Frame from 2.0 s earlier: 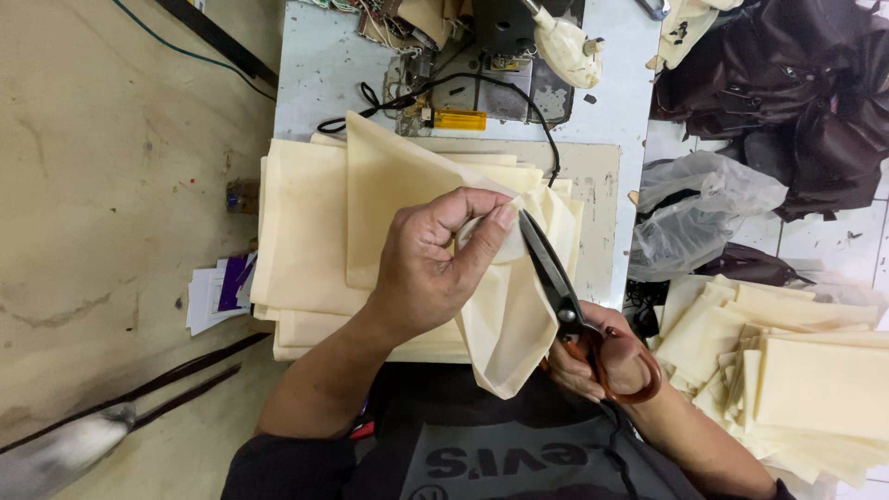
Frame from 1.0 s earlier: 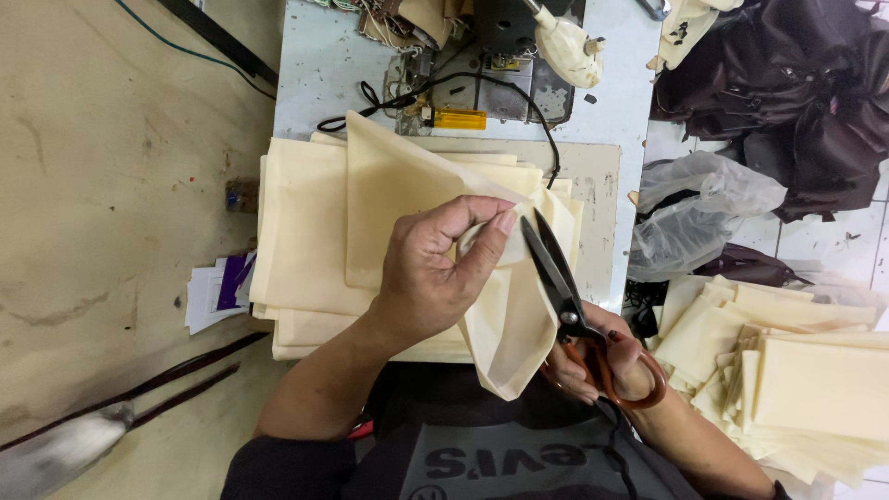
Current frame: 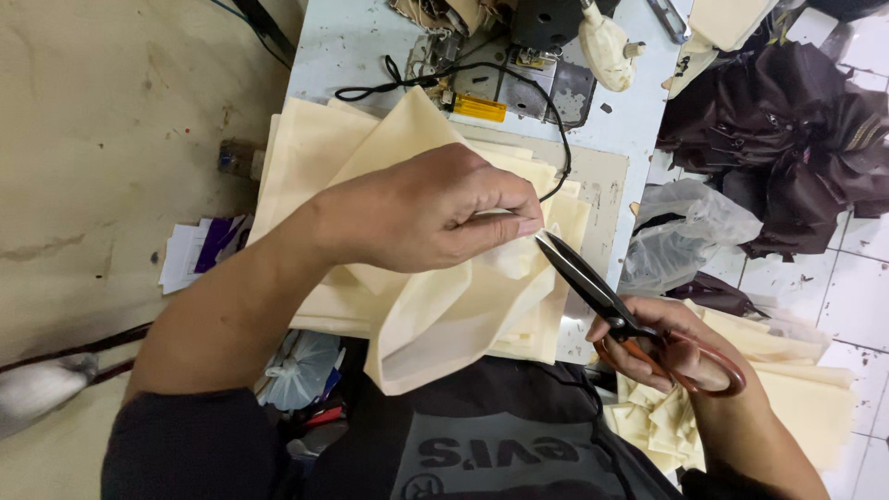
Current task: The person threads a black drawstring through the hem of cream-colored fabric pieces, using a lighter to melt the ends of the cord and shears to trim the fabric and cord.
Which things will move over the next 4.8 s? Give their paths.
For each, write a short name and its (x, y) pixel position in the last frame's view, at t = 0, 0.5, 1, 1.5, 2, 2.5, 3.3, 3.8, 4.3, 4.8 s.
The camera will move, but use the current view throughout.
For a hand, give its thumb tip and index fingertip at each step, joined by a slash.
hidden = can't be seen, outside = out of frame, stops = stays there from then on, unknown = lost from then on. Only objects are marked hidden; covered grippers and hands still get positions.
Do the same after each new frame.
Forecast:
large shears with red-brown handles: (632, 331) (633, 336) (637, 337) (640, 340) (647, 326) (645, 311) (677, 294) (638, 219) (640, 212) (649, 203)
cream fabric pouch: (444, 264) (437, 275) (423, 282) (418, 290) (408, 287) (407, 292) (425, 275) (483, 231) (513, 238) (506, 234)
left hand: (534, 230)/(506, 246) (537, 237)/(493, 253) (523, 255)/(480, 261) (521, 263)/(486, 266) (523, 269)/(471, 248) (523, 271)/(471, 254) (527, 251)/(485, 255) (578, 254)/(559, 242) (555, 232)/(576, 214) (565, 225)/(571, 215)
right hand: (692, 348)/(587, 340) (698, 357)/(593, 348) (679, 359)/(601, 350) (687, 374)/(606, 353) (651, 370)/(636, 302) (655, 340)/(644, 279) (655, 340)/(671, 262) (574, 250)/(607, 215) (596, 237)/(626, 200) (604, 218)/(629, 180)

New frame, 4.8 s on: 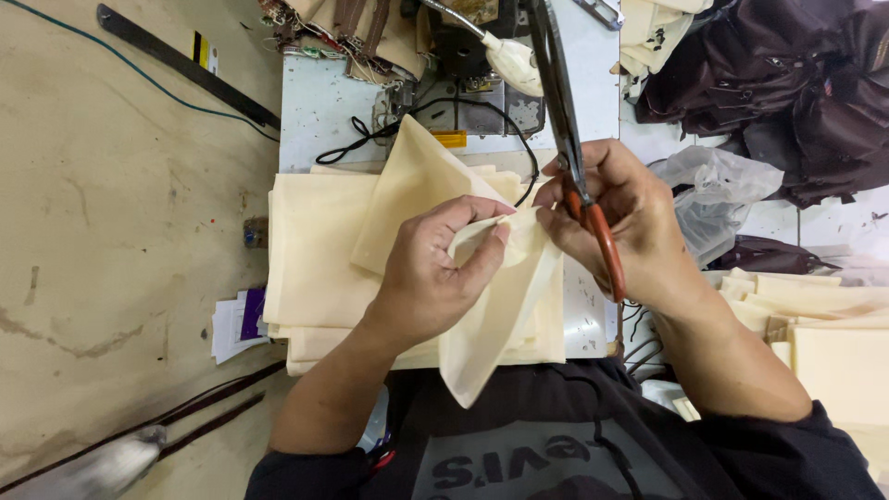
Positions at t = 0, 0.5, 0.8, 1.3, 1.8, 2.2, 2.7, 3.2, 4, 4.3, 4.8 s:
large shears with red-brown handles: (578, 192) (595, 336) (591, 337) (574, 328) (567, 327) (570, 323) (579, 336) (574, 333) (589, 319) (599, 323) (599, 331)
cream fabric pouch: (456, 250) (443, 245) (443, 245) (445, 241) (442, 241) (437, 242) (426, 252) (425, 253) (407, 272) (394, 295) (384, 298)
left hand: (504, 230)/(511, 219) (498, 223)/(501, 214) (495, 223)/(499, 214) (496, 221)/(500, 218) (495, 223)/(499, 223) (492, 226)/(497, 225) (478, 226)/(487, 235) (480, 237)/(492, 235) (475, 241)/(482, 248) (478, 242)/(461, 260) (479, 240)/(429, 256)
right hand: (541, 215)/(554, 175) (642, 344)/(563, 351) (637, 344)/(559, 351) (613, 347)/(543, 342) (595, 350)/(534, 333) (589, 348)/(546, 337) (624, 348)/(550, 350) (614, 349)/(545, 344) (623, 341)/(563, 338) (639, 340)/(575, 343) (636, 351)/(576, 351)

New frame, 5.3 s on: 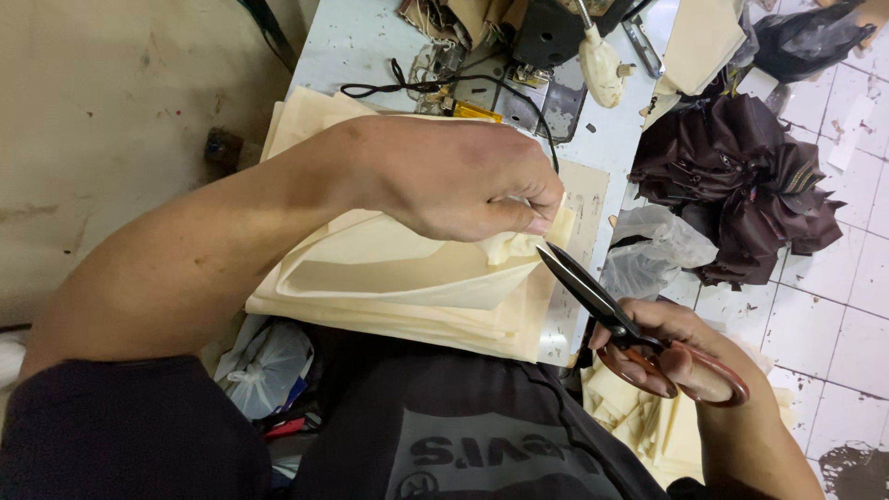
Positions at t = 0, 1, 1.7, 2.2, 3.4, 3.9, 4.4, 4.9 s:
large shears with red-brown handles: (631, 339) (632, 340) (635, 340) (638, 346) (632, 286) (635, 283) (632, 281) (629, 275)
cream fabric pouch: (417, 250) (411, 252) (414, 255) (422, 240) (507, 213) (505, 215) (499, 216) (497, 216)
left hand: (543, 226)/(491, 218) (525, 241)/(486, 229) (501, 235)/(497, 227) (539, 210)/(498, 204) (562, 212)/(571, 203) (560, 212)/(571, 203) (555, 213)/(566, 204) (551, 208)/(561, 204)
right hand: (686, 362)/(591, 351) (678, 365)/(595, 357) (642, 361)/(606, 359) (642, 387)/(608, 336) (586, 305)/(633, 260) (593, 297)/(638, 253) (590, 297)/(636, 251) (599, 294)/(641, 247)

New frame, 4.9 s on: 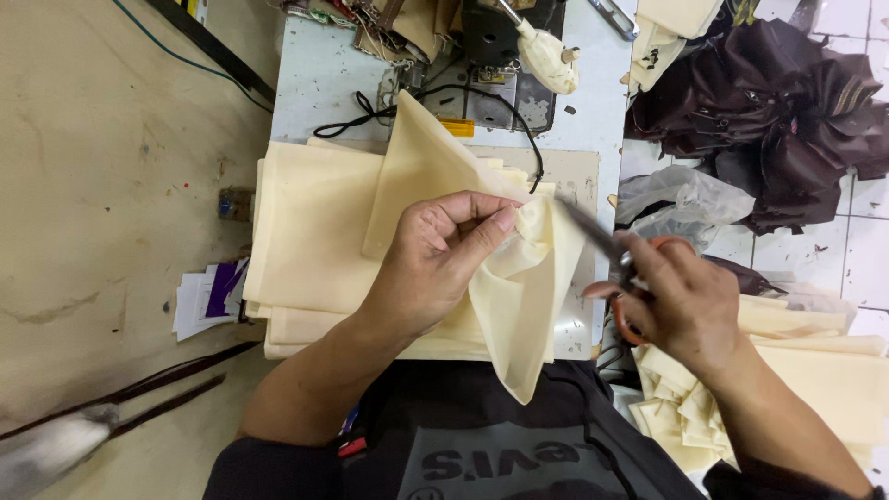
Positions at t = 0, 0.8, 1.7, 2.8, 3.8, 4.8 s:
large shears with red-brown handles: (622, 264) (598, 74) (570, 88) stops
cream fabric pouch: (463, 236) (254, 311) (422, 223) (419, 227) (423, 234) (427, 225)
black drawstring cord: (583, 424) (583, 424) hidden (565, 331) (568, 329) (572, 332)
left hand: (512, 220)/(525, 211) (124, 299)/(118, 275) (469, 203)/(480, 187) (488, 229)/(509, 218) (500, 227)/(501, 163) (488, 243)/(497, 242)
right hand: (601, 286)/(632, 231) (586, 94)/(602, 83) (733, 488)/outside (521, 228)/(519, 253) (530, 235)/(517, 210) (537, 266)/(533, 228)

